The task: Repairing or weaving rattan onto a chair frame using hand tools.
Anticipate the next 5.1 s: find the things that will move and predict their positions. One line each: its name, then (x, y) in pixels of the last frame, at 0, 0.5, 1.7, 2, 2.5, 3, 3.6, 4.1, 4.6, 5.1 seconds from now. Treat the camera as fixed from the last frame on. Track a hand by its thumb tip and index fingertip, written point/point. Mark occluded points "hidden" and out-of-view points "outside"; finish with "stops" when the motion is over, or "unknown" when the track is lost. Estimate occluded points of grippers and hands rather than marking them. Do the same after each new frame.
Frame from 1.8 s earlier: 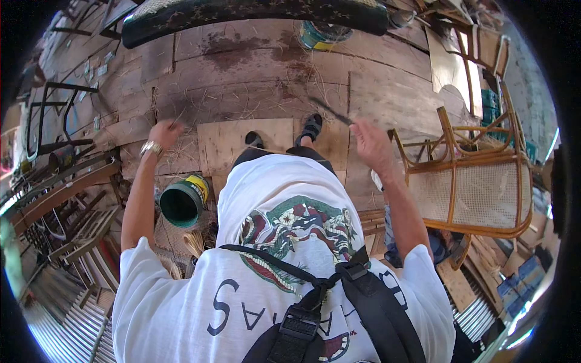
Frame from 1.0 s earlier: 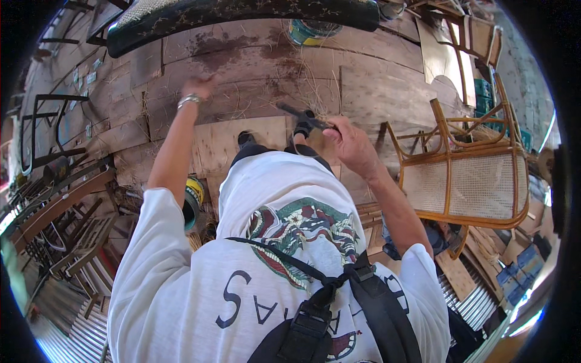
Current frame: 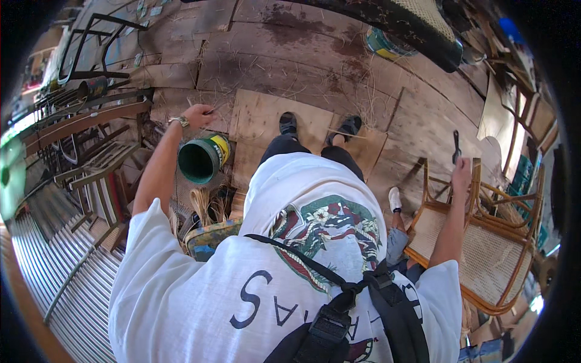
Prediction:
black metal pliers-like tool: (457, 151) (341, 100) (412, 158) (369, 144) (352, 124) (339, 122) (401, 145) (338, 118) (386, 129) (479, 215)
small steel knife: (212, 110) (315, 111) (293, 91) (353, 122) (348, 125) (341, 129) (274, 134) (324, 111) (250, 119) hidden
long thin rattan strand: (350, 135) (334, 117) (309, 97) (368, 138) (356, 138) (351, 136) (341, 143) (330, 130) (323, 127) (214, 118)
left hand: (215, 120)/(208, 123) (325, 117)/(324, 118) (303, 104)/(299, 108) (356, 137)/(354, 138) (348, 140)/(339, 143) (344, 143)/(334, 143) (281, 144)/(277, 143) (327, 115)/(330, 128) (259, 126)/(257, 125) (115, 191)/(112, 193)
right hand: (459, 159)/(460, 161) (353, 111)/(352, 115) (421, 165)/(422, 167) (380, 151)/(378, 153) (362, 137)/(358, 140) (349, 137)/(349, 147) (406, 142)/(403, 150) (349, 122)/(350, 132) (393, 131)/(392, 140) (482, 218)/(476, 224)

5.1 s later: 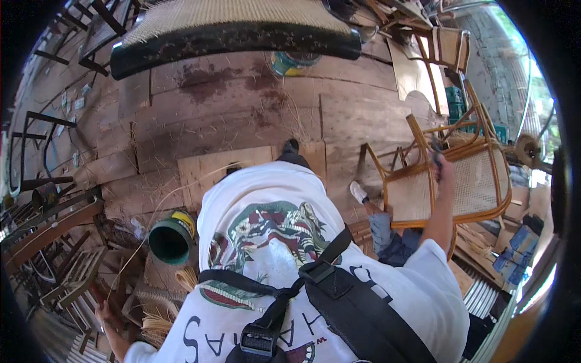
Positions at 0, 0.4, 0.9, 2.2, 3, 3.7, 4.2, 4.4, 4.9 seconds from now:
black metal pliers-like tool: (435, 152) (405, 76) outside outside stops
small steel knife: hidden hidden hidden (188, 129) (145, 145) (223, 196) (198, 175) (194, 154) (188, 67)
long thin rattan strand: (168, 195) hidden hidden (228, 90) (267, 58) (337, 80) (250, 102) (198, 123) (219, 49)
white wax lump: hidden hidden outside outside outside outside outside outside (249, 58)
left hand: (104, 298)/(103, 302) (165, 225)/(166, 225) (193, 208)/(198, 214) (189, 150)/(196, 142) (155, 147)/(159, 147) (230, 195)/(232, 202) (213, 172)/(217, 176) (205, 149)/(209, 150) (202, 72)/(203, 74)
right hand: (439, 154)/(437, 162) (410, 76)/(408, 80) outside (266, 54)/(268, 57) (359, 24)/(360, 26) outside outside outside (243, 58)/(240, 63)

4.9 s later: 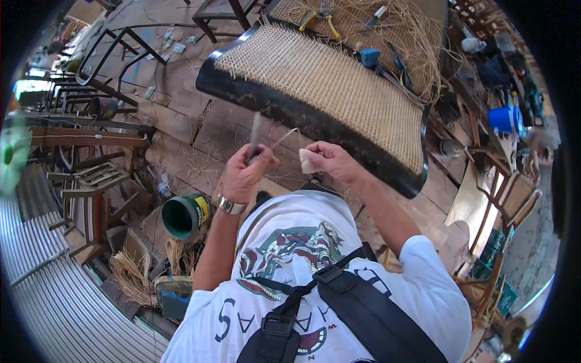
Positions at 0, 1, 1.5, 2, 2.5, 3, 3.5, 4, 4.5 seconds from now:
small steel knife: (254, 138) (269, 206) (229, 209) (172, 213) (289, 209) (292, 211) (295, 213) (298, 216) (270, 220)
long thin rattan strand: (290, 133) (299, 195) (313, 203) (309, 213) (311, 214) (318, 234) (186, 231) (349, 210) (307, 209)
white wax lump: (308, 161) (278, 208) (365, 211) (342, 214) (320, 219) (430, 228) (487, 226) (335, 241) (319, 202)
left hand: (262, 151)/(263, 152) (282, 207)/(277, 209) (240, 218)/(241, 217) (184, 218)/(183, 211) (303, 214)/(304, 217) (201, 238)/(200, 244) (184, 274)/(181, 276) (308, 223)/(309, 225) (285, 226)/(281, 227)
right hand: (306, 154)/(302, 153) (288, 201)/(283, 204) (372, 196)/(363, 199) (351, 199)/(344, 204) (330, 204)/(321, 209) (436, 222)/(430, 218) (490, 233)/(485, 226) (340, 226)/(323, 227) (326, 194)/(319, 194)

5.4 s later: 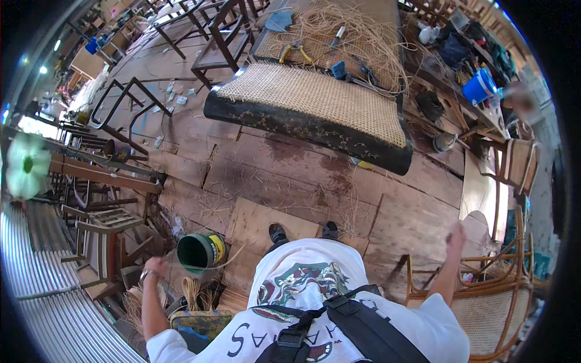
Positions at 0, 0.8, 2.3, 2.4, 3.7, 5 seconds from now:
small steel knife: hidden (246, 180) (273, 208) (271, 208) (217, 247) (183, 207)
long thin rattan strand: (218, 266) (301, 184) (312, 195) (308, 194) hidden (257, 192)
white wax lump: hidden (292, 221) (282, 216) (280, 217) (334, 83) (316, 85)
left hand: (168, 264)/(163, 265) (257, 172)/(261, 169) (279, 215)/(281, 219) (280, 214)/(281, 220) (223, 250)/(225, 253) (191, 199)/(195, 198)
right hand: (456, 224)/(455, 222) (292, 211)/(287, 212) (288, 211)/(283, 208) (286, 211)/(281, 209) (334, 99)/(341, 97) (333, 178)/(332, 178)

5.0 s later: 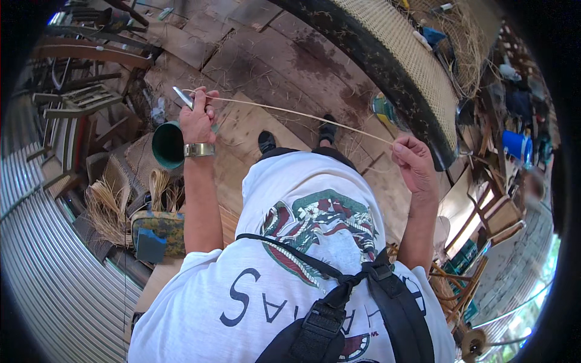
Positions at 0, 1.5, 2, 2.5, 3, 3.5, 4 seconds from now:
small steel knife: (185, 99) (183, 103) (191, 91) (288, 99) (292, 106) (291, 109) (249, 99)
long thin rattan strand: (304, 114) (261, 102) (294, 106) (313, 104) (313, 115) (289, 103) (305, 116)
left hand: (201, 90)/(205, 89) (208, 95)/(210, 94) (215, 86)/(216, 86) (291, 100)/(304, 118) (312, 115)/(312, 118) (312, 119)/(311, 123) (271, 101)/(272, 106)
right hand: (398, 147)/(396, 146) (309, 106)/(311, 113) (364, 131)/(360, 133) (344, 125)/(339, 125) (331, 131)/(328, 129) (321, 126)/(320, 126) (406, 151)/(403, 158)

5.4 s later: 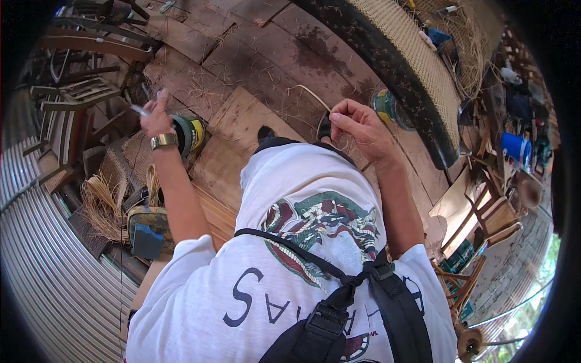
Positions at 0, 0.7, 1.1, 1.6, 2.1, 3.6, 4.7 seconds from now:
small steel knife: (141, 111) (194, 88) (197, 99) (193, 101) (209, 82) (315, 127) (324, 123)
long thin rattan strand: (314, 95) (294, 109) (299, 118) (302, 123) (267, 89) (364, 142) (336, 133)
left hand: (166, 93)/(162, 98) (218, 84)/(221, 88) (219, 93)/(219, 95) (217, 95)/(215, 96) (235, 81)/(238, 89) (324, 145)/(319, 148) (329, 135)/(324, 134)
right hand: (333, 116)/(333, 119) (366, 142)/(366, 144) (373, 153)/(373, 154) (382, 160)/(380, 162) (387, 162)/(387, 165) (408, 145)/(407, 144) (351, 136)/(345, 128)

